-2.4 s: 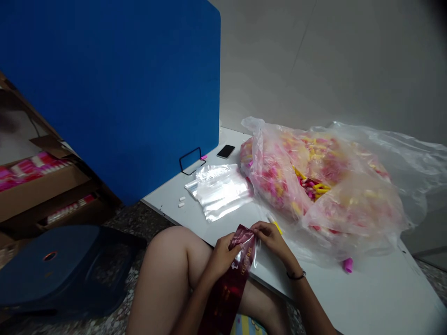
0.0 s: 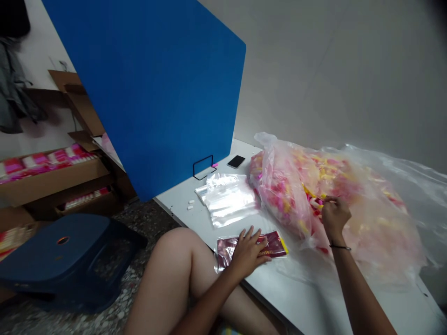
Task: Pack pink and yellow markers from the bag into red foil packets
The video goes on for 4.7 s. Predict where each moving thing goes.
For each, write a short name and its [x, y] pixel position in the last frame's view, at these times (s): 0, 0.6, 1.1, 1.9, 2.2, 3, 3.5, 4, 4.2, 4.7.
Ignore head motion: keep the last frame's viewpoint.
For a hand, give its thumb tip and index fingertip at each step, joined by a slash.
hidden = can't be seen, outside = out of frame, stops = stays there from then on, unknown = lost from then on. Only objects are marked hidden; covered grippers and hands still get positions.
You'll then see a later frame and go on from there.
yellow-capped marker: hidden [273, 246] [266, 245] [267, 246] [269, 245] [273, 244] [283, 245] [283, 255] [283, 253] [294, 244]
left hand: [273, 261]/[268, 241] [270, 257]/[266, 234] [262, 247]/[268, 242] [266, 250]/[269, 248] [268, 252]/[269, 253] [267, 258]/[270, 239] [269, 260]/[270, 248] [263, 252]/[264, 242] [261, 250]/[264, 245] [258, 244]/[261, 247]
right hand: [327, 204]/[324, 200] [277, 245]/[273, 243] [269, 249]/[265, 243] [268, 248]/[267, 244] [272, 243]/[269, 246] [274, 243]/[275, 232] [286, 237]/[285, 233] [281, 237]/[279, 237] [282, 236]/[279, 236] [299, 237]/[303, 238]

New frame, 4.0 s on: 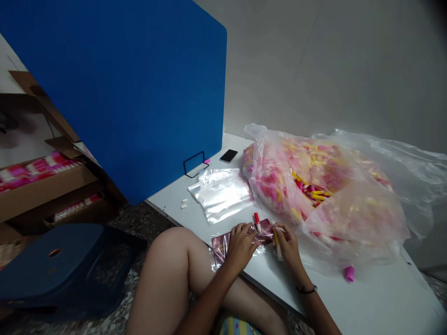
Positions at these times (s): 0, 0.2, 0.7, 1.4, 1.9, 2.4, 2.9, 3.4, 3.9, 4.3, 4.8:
yellow-capped marker: [277, 244] [277, 242] [288, 233] [286, 233] [271, 236] [271, 242] [295, 237] [279, 235] [301, 237] [279, 240] [295, 236]
left hand: [258, 243]/[259, 233] [257, 241]/[260, 236] [253, 236]/[256, 238] [256, 242]/[261, 234] [255, 244]/[261, 237] [259, 251]/[264, 245] [259, 246]/[265, 240] [258, 246]/[265, 241] [258, 244]/[264, 239] [254, 241]/[259, 231] [253, 230]/[253, 235]
right hand: [275, 227]/[273, 228] [276, 226]/[273, 226] [292, 225]/[296, 226] [287, 225]/[285, 223] [269, 228]/[266, 231] [274, 226]/[271, 232] [310, 228]/[305, 232] [278, 225]/[280, 226] [300, 228]/[302, 232] [278, 232]/[279, 234] [297, 227]/[298, 231]

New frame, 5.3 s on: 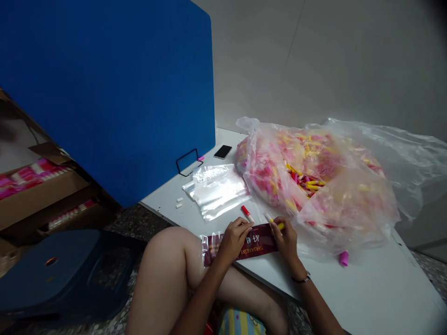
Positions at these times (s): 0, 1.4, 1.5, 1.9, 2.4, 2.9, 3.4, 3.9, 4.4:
yellow-capped marker: [279, 227] [267, 230] [265, 228] [267, 227] [268, 228] [263, 233] [265, 232] [264, 224] [268, 221]
left hand: [251, 228]/[257, 223] [250, 228]/[255, 228] [250, 227]/[254, 228] [252, 229]/[255, 228] [252, 231]/[255, 226] [250, 232]/[258, 226] [248, 230]/[256, 226] [256, 224]/[265, 221] [261, 224]/[266, 224]
right hand: [273, 222]/[274, 224] [264, 224]/[266, 218] [262, 225]/[265, 213] [263, 224]/[268, 218] [266, 221]/[269, 218] [263, 223]/[266, 225] [263, 225]/[269, 224] [262, 226]/[268, 216] [266, 226]/[269, 214]

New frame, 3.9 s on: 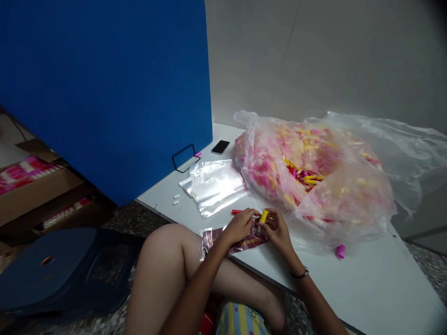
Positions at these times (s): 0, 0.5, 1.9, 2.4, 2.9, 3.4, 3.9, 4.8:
red foil packet: [235, 239] [239, 247] [240, 270] [243, 272] [244, 274] [249, 280] [252, 279] [245, 285]
yellow-capped marker: [263, 220] [266, 216] [259, 223] [262, 222] [264, 222] [268, 221] [274, 224] [264, 236]
left hand: [254, 220]/[263, 217] [259, 220]/[264, 220] [254, 220]/[259, 217] [256, 224]/[259, 225] [256, 223]/[260, 223] [268, 237]/[271, 230] [269, 240]/[270, 236] [266, 243]/[266, 239]
right hand: [261, 222]/[266, 211] [265, 222]/[267, 209] [257, 223]/[255, 221] [260, 221]/[255, 218] [260, 222]/[258, 220] [266, 221]/[262, 218] [270, 222]/[268, 221] [255, 228]/[260, 228]

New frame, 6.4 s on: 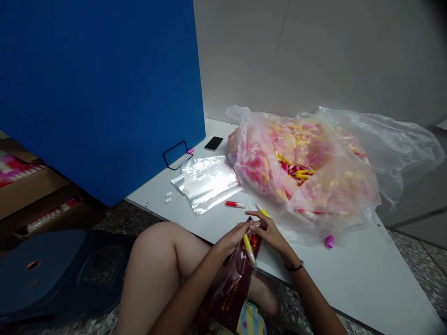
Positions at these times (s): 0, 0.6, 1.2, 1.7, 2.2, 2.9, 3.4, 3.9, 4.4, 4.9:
red foil packet: [235, 277] [237, 267] [235, 238] [232, 236] [234, 234] [214, 230] [218, 228] [222, 224] stops
yellow-capped marker: [261, 209] [261, 209] [261, 209] [261, 209] [261, 209] hidden hidden [260, 219] [261, 203] [259, 203]
yellow-capped marker: [249, 248] [251, 241] [251, 231] [248, 229] [248, 229] hidden hidden hidden hidden hidden
left hand: [257, 220]/[263, 225] [248, 218]/[245, 208] [245, 234]/[251, 229] [246, 233]/[250, 217] [244, 229]/[251, 216] [224, 233]/[228, 214] [239, 238]/[233, 212] [246, 233]/[239, 207] [247, 228]/[242, 204] [246, 228]/[242, 205]
right hand: [251, 225]/[247, 215] [251, 225]/[250, 212] [256, 217]/[258, 209] [253, 220]/[257, 203] [254, 217]/[258, 205] [249, 214]/[249, 202] [261, 205]/[257, 201] [263, 200]/[260, 206] [265, 201]/[271, 208] [262, 202]/[260, 194]

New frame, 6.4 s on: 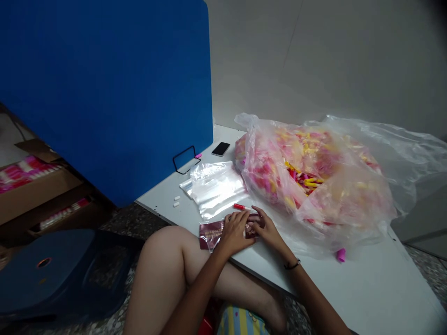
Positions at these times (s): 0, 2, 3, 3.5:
yellow-capped marker: hidden hidden [251, 215] [268, 209]

